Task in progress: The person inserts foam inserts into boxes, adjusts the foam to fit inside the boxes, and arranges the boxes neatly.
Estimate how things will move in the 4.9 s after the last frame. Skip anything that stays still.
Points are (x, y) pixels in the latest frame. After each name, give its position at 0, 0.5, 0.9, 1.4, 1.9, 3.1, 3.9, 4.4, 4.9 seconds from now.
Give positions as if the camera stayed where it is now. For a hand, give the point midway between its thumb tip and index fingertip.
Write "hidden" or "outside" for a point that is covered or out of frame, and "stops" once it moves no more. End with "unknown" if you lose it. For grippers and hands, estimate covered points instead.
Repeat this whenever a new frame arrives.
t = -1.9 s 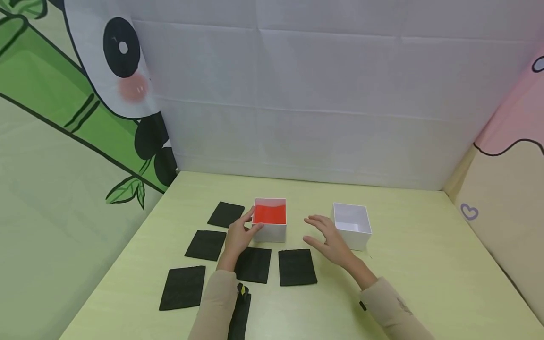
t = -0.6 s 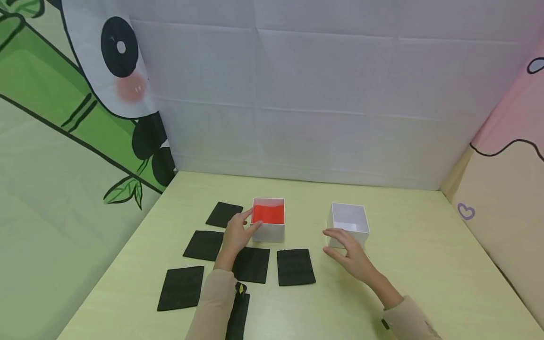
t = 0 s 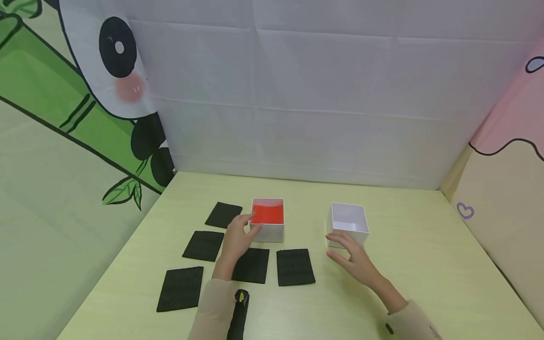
left hand: (251, 219) (253, 222) (259, 228) (264, 233) (264, 234) (268, 238) (270, 240) (272, 242) (278, 245)
right hand: (319, 245) (321, 246) (324, 247) (332, 245) (341, 242) (357, 222) stops

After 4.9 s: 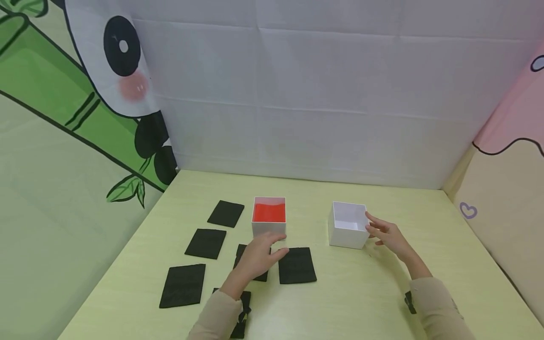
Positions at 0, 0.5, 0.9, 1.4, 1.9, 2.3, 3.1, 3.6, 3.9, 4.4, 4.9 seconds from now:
black square foam insert: (298, 265) (298, 265) (298, 265) (298, 265) (300, 266) (299, 265) (302, 262) (304, 252) (311, 248) (318, 234) (324, 228)
left hand: (280, 244) (286, 251) (291, 259) (292, 265) (294, 268) (293, 270) (291, 259) (296, 247) (297, 239) (302, 226) (307, 220)

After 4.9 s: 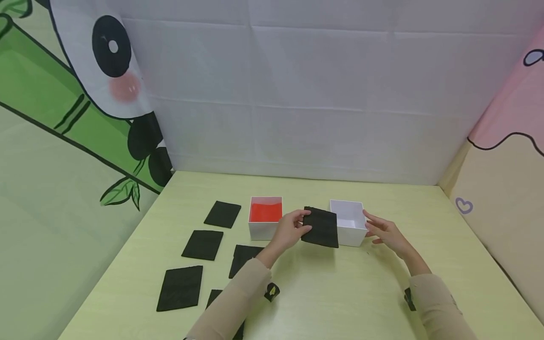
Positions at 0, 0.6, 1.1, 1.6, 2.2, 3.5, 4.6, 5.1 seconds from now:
black square foam insert: (320, 228) (329, 219) (338, 217) (344, 216) stops
left hand: (303, 219) (312, 212) (320, 210) (325, 208) stops

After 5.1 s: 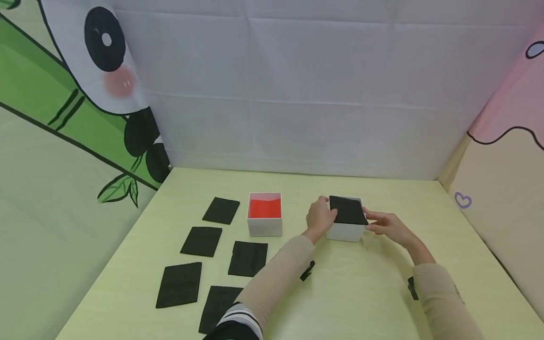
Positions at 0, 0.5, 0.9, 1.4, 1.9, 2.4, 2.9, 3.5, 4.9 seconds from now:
left hand: (324, 204) (343, 214) (345, 218) (342, 213) (332, 220) (330, 217) (331, 221) (334, 218) (348, 220)

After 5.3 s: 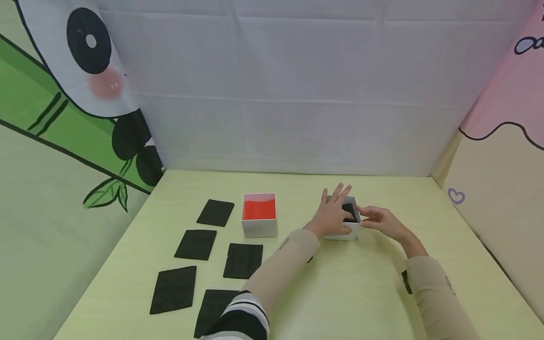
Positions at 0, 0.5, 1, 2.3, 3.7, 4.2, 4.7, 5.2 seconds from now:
black square foam insert: (348, 211) (347, 211) (335, 226) stops
left hand: (344, 223) (344, 224) (345, 230) (324, 240) (274, 252) (256, 257) (228, 263) (219, 268)
right hand: (350, 217) (350, 217) (348, 226) (348, 228) (350, 224) (348, 225) (346, 230) (346, 229)

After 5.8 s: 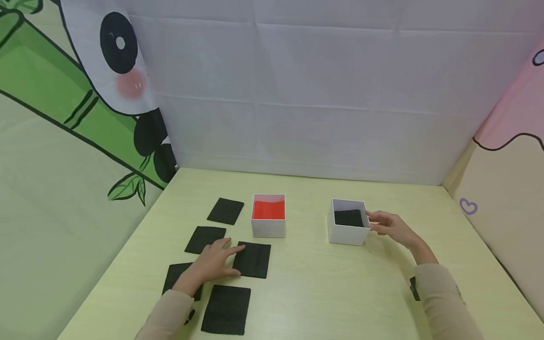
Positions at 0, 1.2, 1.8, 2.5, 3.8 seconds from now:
black square foam insert: (252, 260) (256, 258) (257, 258) (264, 261) (298, 251)
left hand: (235, 259) (246, 260) (246, 261) (253, 253) (282, 244)

